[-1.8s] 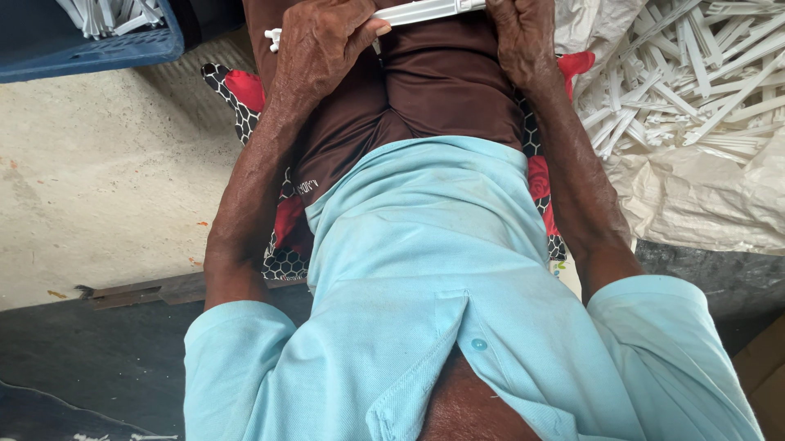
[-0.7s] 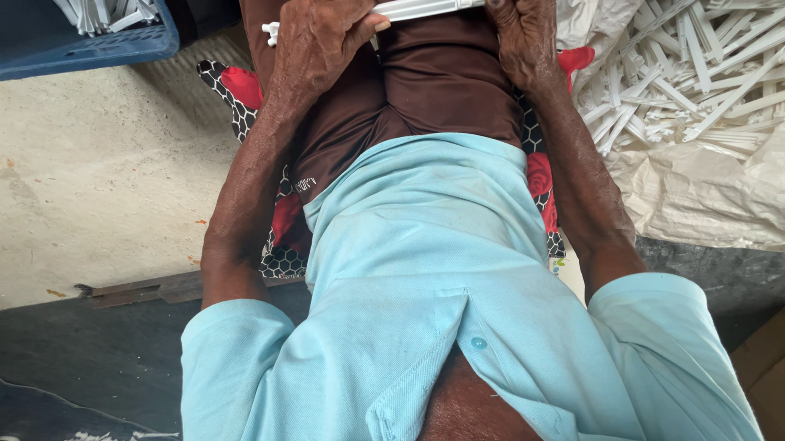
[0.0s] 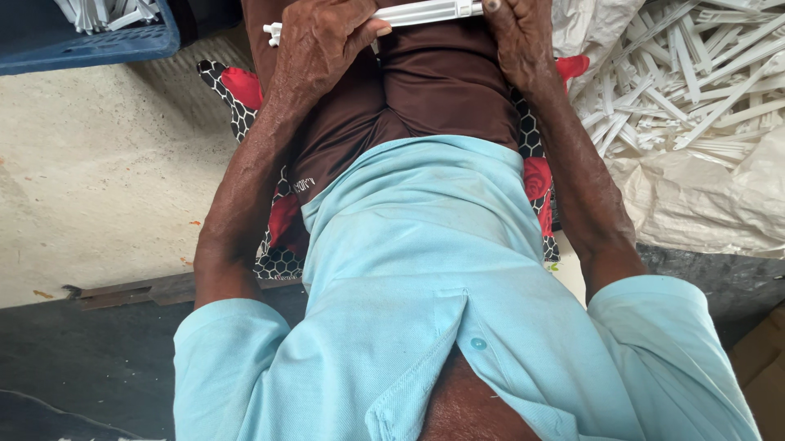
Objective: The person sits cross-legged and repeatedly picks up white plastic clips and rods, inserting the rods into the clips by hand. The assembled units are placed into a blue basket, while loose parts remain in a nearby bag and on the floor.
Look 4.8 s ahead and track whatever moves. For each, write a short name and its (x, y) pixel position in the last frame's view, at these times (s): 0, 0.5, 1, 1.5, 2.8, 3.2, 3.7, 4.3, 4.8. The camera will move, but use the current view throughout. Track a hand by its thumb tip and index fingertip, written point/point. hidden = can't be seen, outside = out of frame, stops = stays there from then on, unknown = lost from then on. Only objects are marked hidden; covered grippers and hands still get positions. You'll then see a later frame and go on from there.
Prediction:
right hand: (495, 0)/(487, 5) outside/(487, 11) outside/(495, 8) outside/(491, 16) outside/(502, 16) outside/(498, 9) outside/(502, 12) outside/(503, 15) outside/(511, 7)

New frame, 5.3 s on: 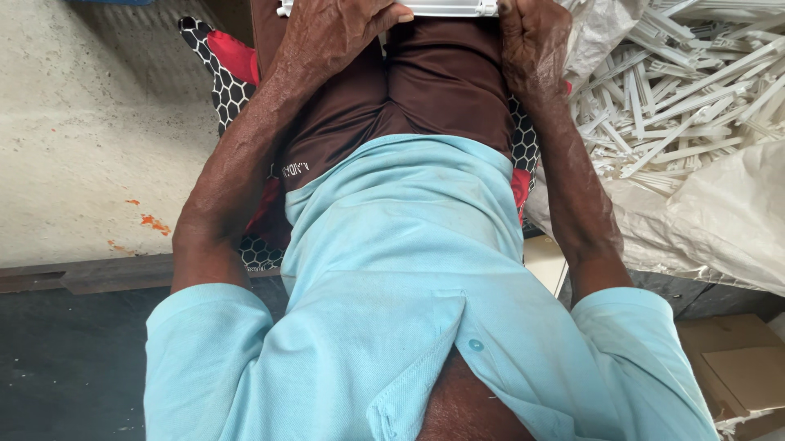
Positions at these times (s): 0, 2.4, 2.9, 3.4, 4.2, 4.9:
bunch of long white plastic clips: hidden hidden hidden (679, 133) outside outside

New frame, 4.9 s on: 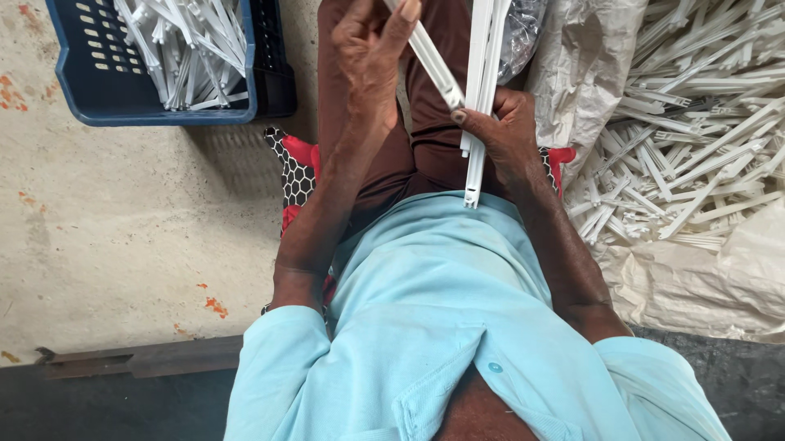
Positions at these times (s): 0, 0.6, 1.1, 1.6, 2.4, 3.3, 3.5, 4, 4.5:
bunch of long white plastic clips: (481, 80) (477, 85) (461, 94) (404, 92) (370, 108) (313, 149) (305, 157) (312, 155) (335, 156)
handful of small white plastic rods: hidden hidden hidden hidden hidden (555, 203) (608, 187) (572, 183) (559, 152)
left hand: (415, 9)/(409, 3) (481, 142)/(480, 87) (406, 115)/(403, 67) (401, 61)/(411, 49) (377, 98)/(395, 81) (332, 157)/(330, 137) (312, 148)/(315, 128) (316, 144)/(328, 124) (349, 161)/(350, 148)
right hand: (455, 114)/(464, 118) (472, 80)/(464, 83) (449, 106)/(441, 104) (400, 137)/(399, 143) (398, 137)/(383, 113) (567, 203)/(568, 179) (619, 179)/(625, 141) (590, 160)/(579, 155) (572, 132)/(571, 124)

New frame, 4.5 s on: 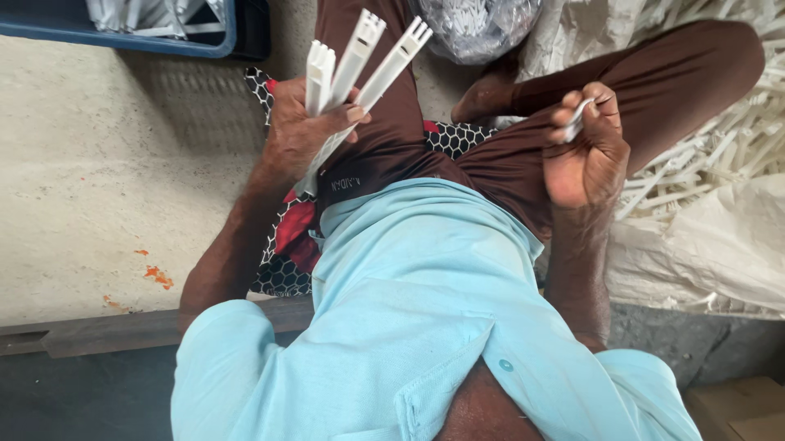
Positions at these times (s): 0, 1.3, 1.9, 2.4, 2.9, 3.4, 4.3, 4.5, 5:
bunch of long white plastic clips: (340, 100) (502, 32) outside outside outside outside outside outside outside
handful of small white plastic rods: (577, 120) hidden outside outside outside outside hidden hidden hidden
left hand: (357, 108)/(356, 94) (525, 34)/(528, 23) outside outside outside outside outside outside outside
right hand: (594, 100)/(593, 92) (664, 54)/(638, 64) outside outside outside outside outside outside outside

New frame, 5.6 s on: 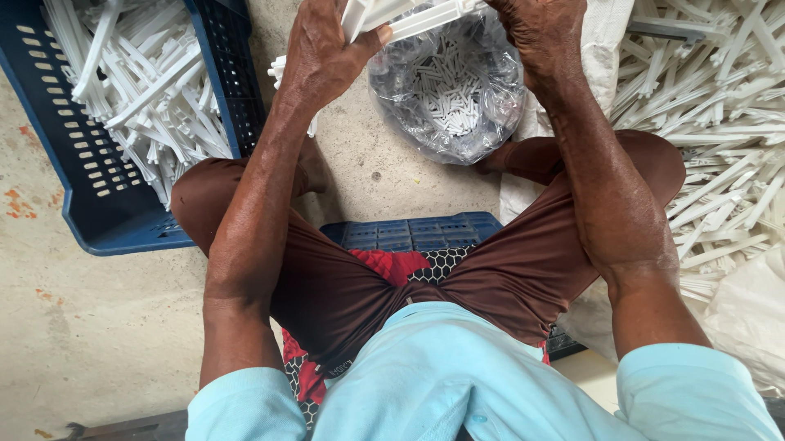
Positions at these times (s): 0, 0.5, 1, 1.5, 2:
left hand: (386, 37)/outside (386, 36)/(368, 8) (387, 35)/(369, 14) stops
right hand: outside/(500, 6) outside/(523, 7) outside/(511, 26) outside/(525, 28) outside/(518, 28)

